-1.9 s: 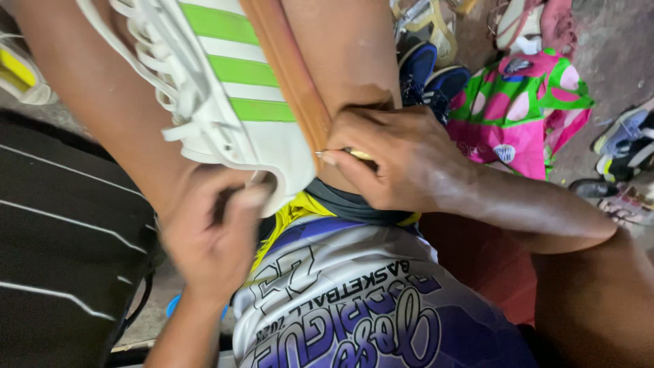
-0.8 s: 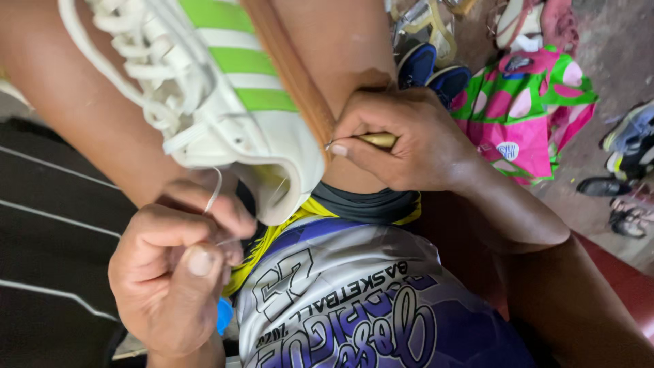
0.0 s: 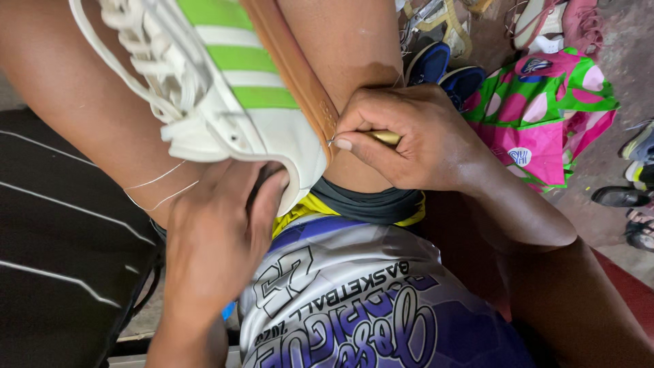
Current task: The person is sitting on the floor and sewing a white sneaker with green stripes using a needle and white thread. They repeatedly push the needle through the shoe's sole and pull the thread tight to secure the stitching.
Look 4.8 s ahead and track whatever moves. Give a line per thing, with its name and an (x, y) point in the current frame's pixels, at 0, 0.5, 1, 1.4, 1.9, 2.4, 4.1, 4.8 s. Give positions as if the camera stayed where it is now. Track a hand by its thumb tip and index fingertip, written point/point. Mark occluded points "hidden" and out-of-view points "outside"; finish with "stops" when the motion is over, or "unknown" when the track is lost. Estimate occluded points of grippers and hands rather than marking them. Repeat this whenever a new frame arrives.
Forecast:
white sneaker with green stripes: (231, 57) (217, 57) (196, 73) (207, 77) (203, 73) (216, 64) (215, 68) (216, 74)
sewing awl with yellowish handle: (378, 136) (377, 139) (327, 145) (371, 133) (422, 119) (405, 136) hidden (344, 164)
white thread: (169, 186) (264, 179) (377, 86) (377, 86) (347, 130) (344, 135) (328, 141) (322, 157)
left hand: (266, 180)/(258, 168) (234, 175)/(248, 181) (267, 167)/(276, 147) (275, 172)/(270, 141) (261, 175)/(261, 155) (335, 168)/(322, 153) (364, 198)/(283, 89) (240, 175)/(218, 203)
right hand: (339, 146)/(346, 137) (342, 148)/(346, 138) (329, 156)/(343, 146) (346, 154)/(343, 130) (369, 133)/(431, 111) (366, 152)/(410, 130) (453, 96)/(458, 64) (294, 206)/(319, 120)

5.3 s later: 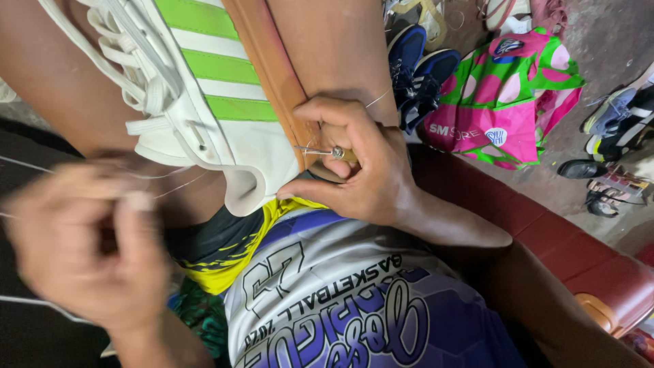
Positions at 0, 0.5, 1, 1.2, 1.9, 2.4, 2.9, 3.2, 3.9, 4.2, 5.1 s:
white sneaker with green stripes: (211, 65) (215, 92) (215, 89) (221, 89) (227, 98) (206, 82) (199, 86) (207, 88) (224, 92) (220, 90) (259, 54)
sewing awl with yellowish handle: (340, 154) (394, 169) (401, 150) (386, 150) hidden hidden (326, 155) (325, 155) hidden hidden hidden
white thread: (176, 184) (330, 152) (340, 156) (397, 90) (361, 126) (342, 146) (316, 148) stops
left hand: (182, 210)/(162, 217) (259, 179)/(253, 182) (257, 181)/(268, 151) (268, 182)/(273, 162) (268, 194)/(264, 183) (276, 181)/(266, 158) (276, 176)/(265, 152) (282, 174)/(274, 149) (277, 161)/(270, 147) (271, 154)/(264, 142) (240, 215)/(212, 175)
right hand: (284, 194)/(306, 113) (354, 203)/(346, 107) (357, 155)/(376, 159) (352, 156)/(366, 169) (314, 122)/(333, 143) (412, 112)/(402, 80) (361, 154)/(336, 143) (361, 160)/(336, 143) (331, 160)/(319, 139) (319, 158)/(310, 140) (348, 141)/(358, 133)

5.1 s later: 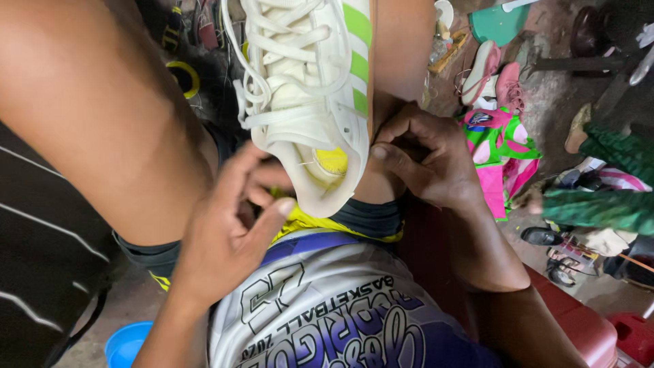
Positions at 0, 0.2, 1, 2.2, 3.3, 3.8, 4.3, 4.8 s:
white sneaker with green stripes: (312, 66) (310, 63) (306, 89) (296, 96) (292, 90) (284, 99) stops
sewing awl with yellowish handle: hidden hidden hidden hidden (378, 156) (366, 158) (403, 156) (437, 154)
white thread: (307, 164) (284, 181) (301, 207) (307, 216) (345, 171) (332, 177) (342, 171) (358, 167)
left hand: (272, 203)/(254, 161) (266, 193)/(258, 195) (275, 207)/(280, 182) (286, 235)/(279, 197) (290, 183)/(291, 185) (312, 182)/(312, 159) (318, 180)/(324, 159) (308, 187)/(302, 176)
right hand: (374, 153)/(383, 147) (378, 151)/(388, 145) (374, 155)/(387, 149) (368, 152)/(382, 146) (374, 160)/(377, 153) (366, 166)/(377, 155) (374, 171)/(381, 153) (397, 162)/(444, 156)

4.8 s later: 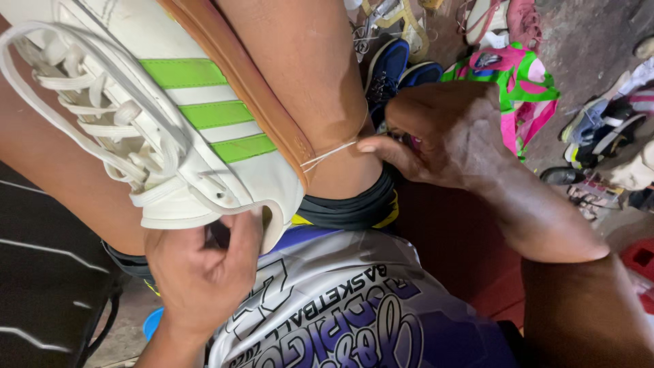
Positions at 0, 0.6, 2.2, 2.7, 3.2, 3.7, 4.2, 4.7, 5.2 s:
white sneaker with green stripes: (202, 114) (211, 117) (210, 119) (214, 115) (212, 114) (231, 105) (217, 126) (222, 124) (201, 123)
sewing awl with yellowish handle: (401, 138) (361, 151) hidden (326, 184) (325, 182) (359, 177) (343, 176) (344, 170) (371, 165)
white thread: (329, 154) (332, 153) (296, 160) (304, 169) (309, 169) (329, 173) (181, 228) (313, 169) (312, 163)
left hand: (251, 207)/(241, 197) (316, 174)/(313, 158) (334, 209)/(277, 113) (332, 198)/(274, 103) (317, 209)/(282, 154) (275, 201)/(267, 208) (136, 236)/(124, 295) (252, 208)/(246, 190) (242, 196)/(240, 196)
right hand: (355, 155)/(410, 138) (340, 171)/(372, 147) (542, 13)/outside (341, 171)/(325, 135) (344, 182)/(326, 136) (315, 237)/(325, 135) (282, 200)/(306, 139) (297, 206)/(302, 134) (331, 212)/(331, 113)

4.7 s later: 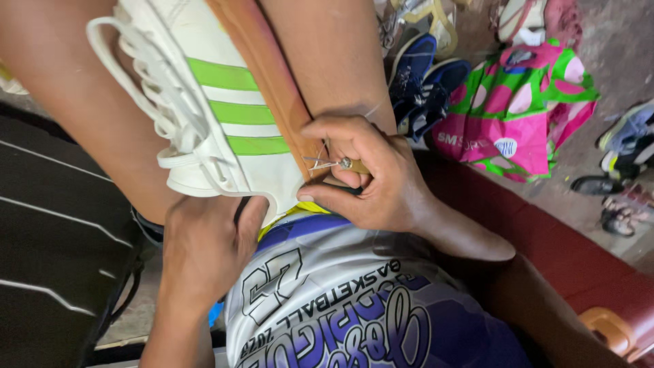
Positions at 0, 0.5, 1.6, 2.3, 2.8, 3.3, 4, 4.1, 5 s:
white sneaker with green stripes: (233, 112) (215, 111) (233, 118) (215, 111) (214, 109) (220, 114) (223, 117) (222, 116) (249, 90)
sewing awl with yellowish handle: (350, 165) (378, 161) (326, 149) (323, 159) (321, 165) (317, 166) (308, 160) (306, 158) (372, 149)
white thread: (321, 162) (321, 156) hidden (338, 140) (338, 136) (338, 136) (338, 136) (338, 136) (157, 218)
left hand: (259, 197)/(254, 179) (251, 185)/(249, 185) (272, 194)/(268, 181) (278, 187)/(271, 162) (277, 181)/(271, 161) (279, 184)/(272, 164) (282, 181)/(270, 168) (279, 179)/(270, 166) (101, 236)/(117, 236)
right hand: (302, 198)/(310, 126) (335, 206)/(339, 105) (275, 132)/(306, 151) (417, 85)/(400, 75) (350, 169)/(327, 152) (353, 174)/(323, 155) (341, 176)/(316, 148) (336, 169)/(316, 149) (337, 153)/(344, 150)

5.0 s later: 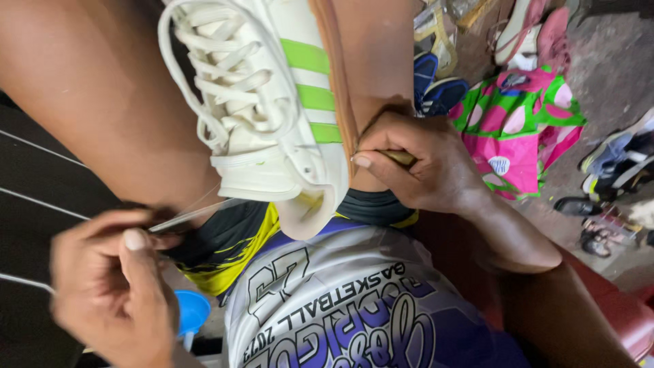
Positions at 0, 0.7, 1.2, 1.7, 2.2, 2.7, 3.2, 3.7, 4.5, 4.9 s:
white sneaker with green stripes: (281, 94) (295, 83) (265, 82) (262, 84) (269, 102) (266, 104) (274, 99) (269, 105) (266, 106) (254, 117)
sewing awl with yellowish handle: (394, 156) (399, 149) (356, 163) (393, 152) (428, 142) (387, 161) (382, 172) (331, 174) (371, 170) (389, 170)
white thread: (189, 214) (272, 222) (351, 162) (408, 115) (369, 150) (355, 150) (323, 181) (344, 186) (328, 162) (347, 159)
left hand: (131, 230)/(144, 231) (221, 243)/(235, 238) (300, 186)/(300, 170) (300, 184)/(299, 158) (297, 183)/(298, 163) (348, 186)/(344, 171) (321, 204)/(310, 163) (363, 201)/(331, 116) (364, 191)/(316, 106) (239, 199)/(246, 188)
right hand: (360, 158)/(367, 157) (364, 149)/(374, 146) (360, 172)/(367, 163) (375, 176)/(369, 153) (380, 155)/(436, 136) (366, 178)/(403, 155) (377, 183)/(386, 172) (360, 174)/(361, 163) (390, 169)/(382, 137) (369, 197)/(363, 135)

